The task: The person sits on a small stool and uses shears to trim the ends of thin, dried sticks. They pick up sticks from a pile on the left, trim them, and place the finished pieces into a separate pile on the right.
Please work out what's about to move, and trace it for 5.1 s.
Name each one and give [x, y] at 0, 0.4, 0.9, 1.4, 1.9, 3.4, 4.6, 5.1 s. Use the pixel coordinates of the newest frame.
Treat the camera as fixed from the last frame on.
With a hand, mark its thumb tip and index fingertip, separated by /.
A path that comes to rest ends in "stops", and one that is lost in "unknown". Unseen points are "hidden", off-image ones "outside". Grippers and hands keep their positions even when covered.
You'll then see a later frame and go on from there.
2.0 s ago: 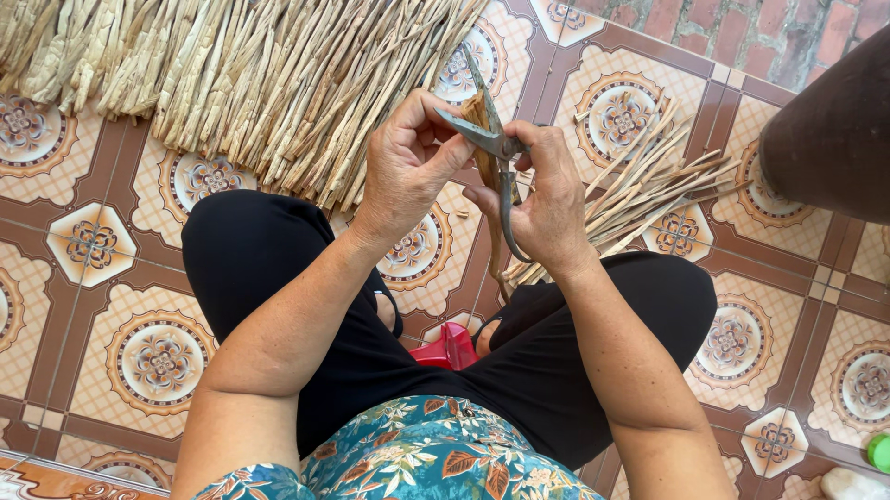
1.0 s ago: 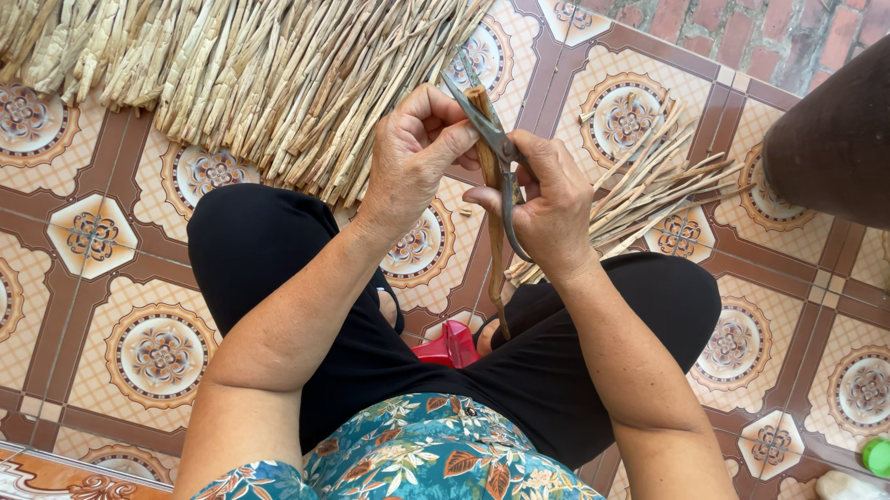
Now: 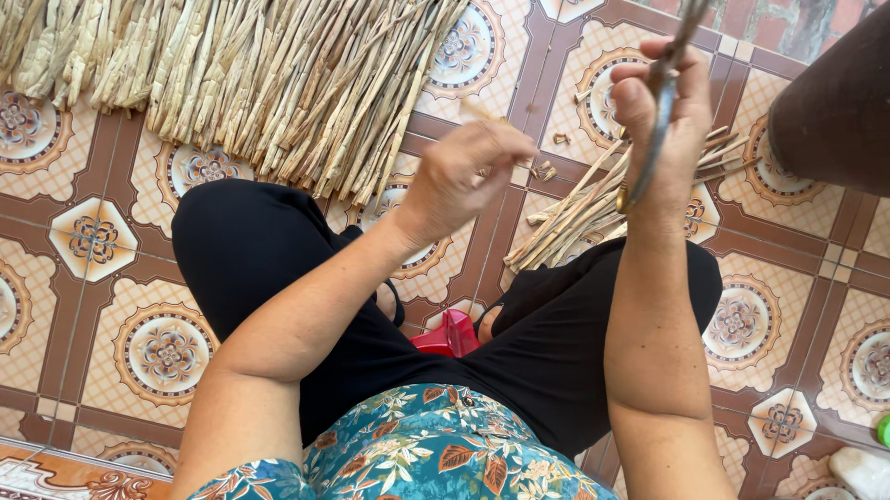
large metal shears: [665, 76] [746, 71] [765, 52] [725, 53] [717, 52] [514, 134] [524, 127] [520, 126]
thin dried stick: [480, 117] [606, 129] hidden hidden hidden hidden hidden hidden
thin dried stick: hidden hidden hidden [430, 93] [457, 83] [485, 140] [501, 177] [502, 179]
left hand: [515, 160]/[528, 154] [555, 239]/[566, 235] [489, 193]/[501, 188] [405, 193]/[400, 181] [436, 166]/[455, 156] [502, 111]/[497, 75] [490, 116]/[490, 100] [484, 107]/[483, 102]
right hand: [624, 81]/[645, 53] [718, 81]/[726, 57] [742, 70]/[744, 42] [697, 64]/[700, 48] [692, 62]/[692, 39] [473, 174]/[488, 131] [479, 166]/[532, 100] [472, 168]/[528, 104]

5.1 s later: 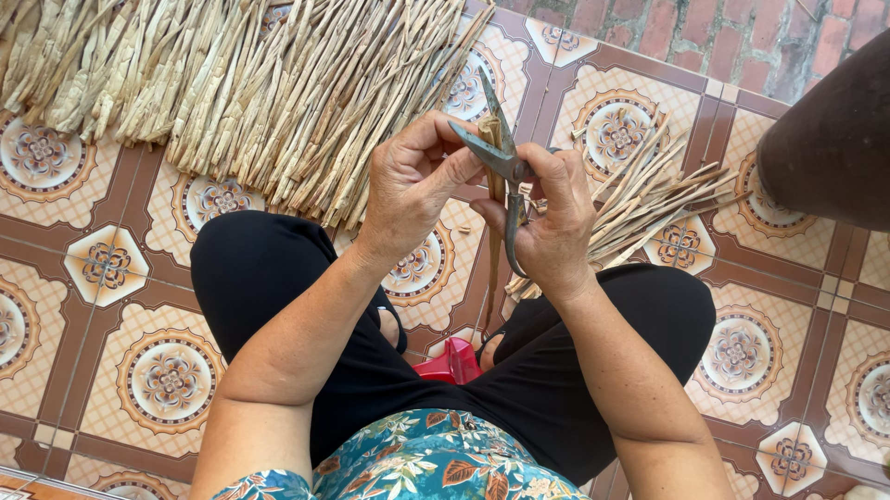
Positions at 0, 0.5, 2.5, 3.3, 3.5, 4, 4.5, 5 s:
large metal shears: [510, 168] [507, 167] [776, 114] [726, 102] [725, 103] [700, 105] [597, 147] [586, 155]
thin dried stick: hidden hidden hidden [427, 139] [438, 154] [459, 131] [490, 210] [505, 237]
left hand: [477, 153]/[476, 149] [476, 143]/[476, 141] [466, 222]/[466, 225] [385, 216]/[377, 211] [390, 220]/[387, 222] [458, 127]/[466, 125] [490, 177]/[511, 167] [513, 210]/[515, 188]
right hand: [468, 204]/[517, 149] [469, 205]/[513, 154] [755, 121]/[747, 109] [706, 103]/[696, 104] [703, 103]/[692, 107] [670, 105]/[664, 100] [535, 183]/[565, 132] [526, 188]/[552, 141]

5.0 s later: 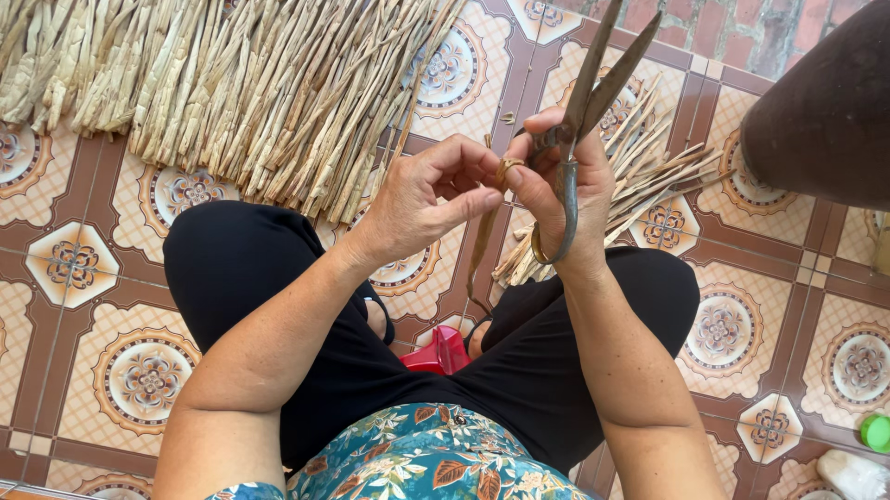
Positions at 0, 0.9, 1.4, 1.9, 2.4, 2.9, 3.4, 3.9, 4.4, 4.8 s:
large metal shears: [566, 139] [489, 166] [486, 165] [482, 163] [663, 108] [769, 101] [727, 90] [700, 88] [691, 83] [592, 125]
thin dried stick: [487, 222] [461, 202] [463, 207] [459, 214] [492, 132] [577, 184] hidden hidden hidden hidden
thin dried stick: [406, 128] [406, 128] [406, 128] [406, 128] [406, 128] [406, 128] [406, 128] [428, 128] [533, 77] [512, 191]
left hand: [494, 196]/[496, 173] [450, 155]/[454, 137] [451, 158]/[453, 144] [446, 148]/[449, 136] [492, 175]/[496, 170] [532, 280]/[537, 276] [408, 205]/[400, 206] [400, 216]/[391, 211] [490, 106]/[509, 89] [494, 166]/[509, 136]
right hand: [506, 173]/[532, 124] [452, 212]/[487, 146] [448, 208]/[486, 154] [448, 207]/[480, 158] [623, 113]/[638, 100] [749, 112]/[734, 100] [704, 100]/[695, 94] [679, 92]/[670, 92] [665, 89]/[654, 80] [549, 158]/[562, 104]

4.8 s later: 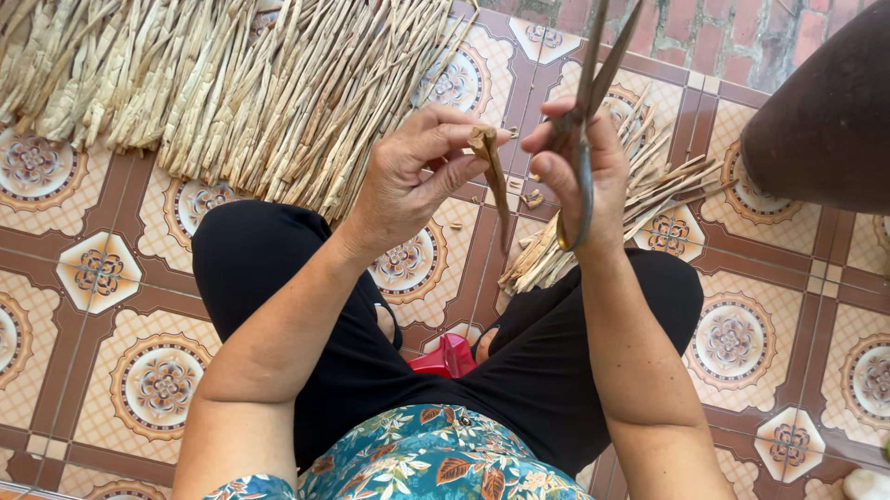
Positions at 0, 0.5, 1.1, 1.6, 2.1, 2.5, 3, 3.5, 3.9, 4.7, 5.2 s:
large metal shears: [577, 128] [518, 163] [493, 167] [490, 167] [490, 169] [674, 105] [800, 104] [726, 96] [687, 92] [629, 107] [591, 133]
thin dried stick: [496, 181] [461, 171] [456, 186] [450, 192] [448, 194] [485, 150] [621, 141] hidden hidden hidden hidden
thin dried stick: hidden hidden hidden hidden hidden hidden [404, 166] [404, 166] [409, 149] [553, 109] [508, 194]
left hand: [486, 165]/[499, 138] [462, 154]/[462, 137] [457, 146]/[458, 139] [456, 142]/[459, 141] [452, 135]/[456, 134] [490, 162]/[486, 153] [554, 272]/[564, 266] [446, 218]/[448, 216] [391, 231]/[378, 224] [528, 131]/[532, 120] [510, 174]/[514, 158]
right hand: [538, 159]/[550, 109] [475, 207]/[502, 135] [456, 217]/[488, 152] [451, 213]/[485, 158] [457, 212]/[481, 160] [646, 108]/[644, 100] [790, 125]/[755, 110] [710, 109]/[695, 101] [673, 95]/[661, 100] [578, 131]/[603, 96] [530, 159]/[559, 121]

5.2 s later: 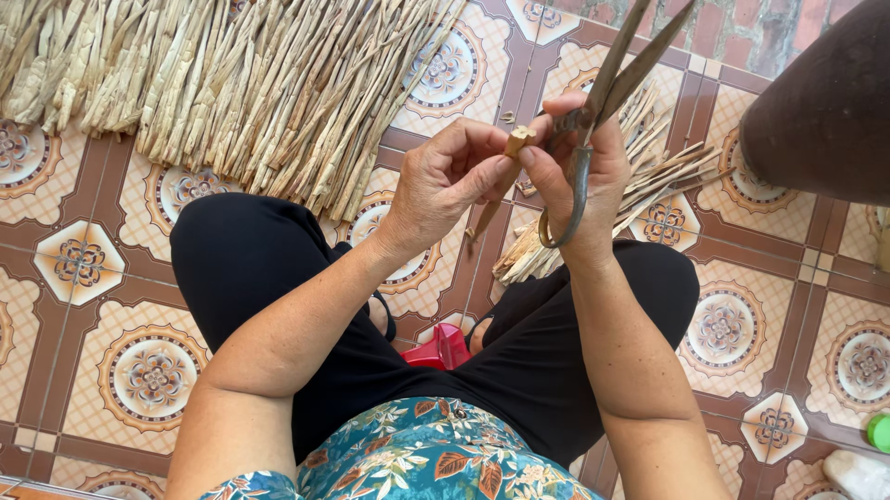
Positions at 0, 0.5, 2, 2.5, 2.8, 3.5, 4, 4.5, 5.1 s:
large metal shears: [584, 122] [503, 146] [556, 152] [796, 98] [776, 87] [717, 80] [718, 76] [658, 93] [563, 139]
thin dried stick: [498, 187] [459, 164] [460, 163] [594, 164] [581, 188] hidden hidden hidden hidden
thin dried stick: hidden hidden hidden hidden hidden [377, 137] [425, 116] [474, 131] [478, 194]
left hand: [501, 165]/[506, 148] [458, 135]/[449, 122] [471, 128]/[469, 113] [545, 241]/[557, 237] [530, 280]/[542, 276] [354, 208]/[343, 200] [423, 192]/[407, 177] [472, 149]/[488, 116] [482, 187]/[489, 166]
right hand: [522, 149]/[552, 109] [463, 195]/[499, 127] [515, 147]/[541, 115] [781, 110]/[765, 91] [760, 106]/[740, 97] [698, 93]/[686, 95] [699, 85]/[684, 86] [631, 99]/[625, 86] [509, 175]/[528, 127]

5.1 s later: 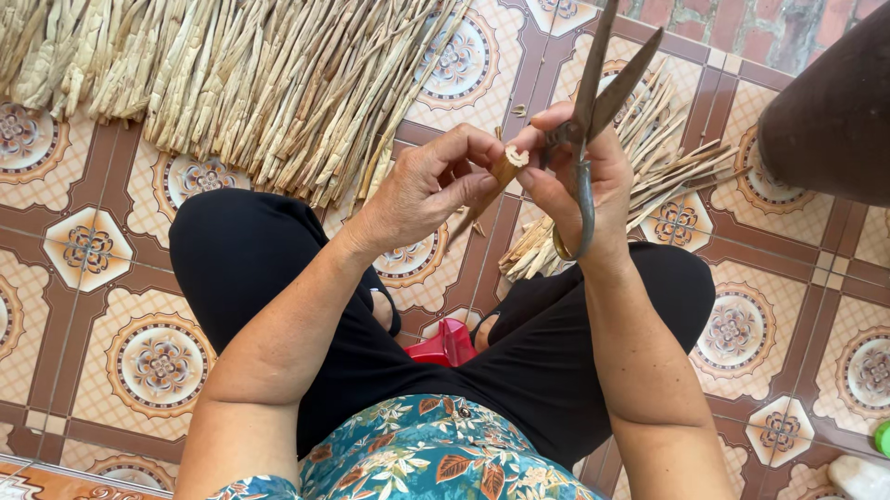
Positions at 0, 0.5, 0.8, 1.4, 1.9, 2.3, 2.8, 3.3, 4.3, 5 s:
large metal shears: [577, 136] [567, 133] [514, 154] [496, 159] [492, 156] [531, 151] [767, 94] [754, 79] [701, 76] [661, 76]
thin dried stick: [489, 190] [497, 169] [482, 165] [480, 197] [477, 201] [471, 179] [593, 128] hidden hidden hidden
thin dried stick: hidden hidden hidden hidden hidden hidden hidden hidden [438, 78] [448, 126]
left hand: [494, 183]/[501, 162] [497, 162]/[491, 145] [469, 148]/[469, 128] [465, 155]/[465, 147] [457, 146]/[467, 136] [461, 137]/[469, 128] [562, 235]/[568, 231] [425, 188]/[429, 186] [418, 174]/[413, 141] [394, 162]/[402, 160]
right hand: [521, 172]/[542, 124] [509, 163]/[538, 121] [474, 204]/[515, 131] [460, 205]/[497, 144] [456, 209]/[493, 149] [493, 175]/[522, 136] [739, 110]/[729, 92] [724, 107]/[713, 93] [679, 89]/[664, 85] [636, 85]/[628, 82]

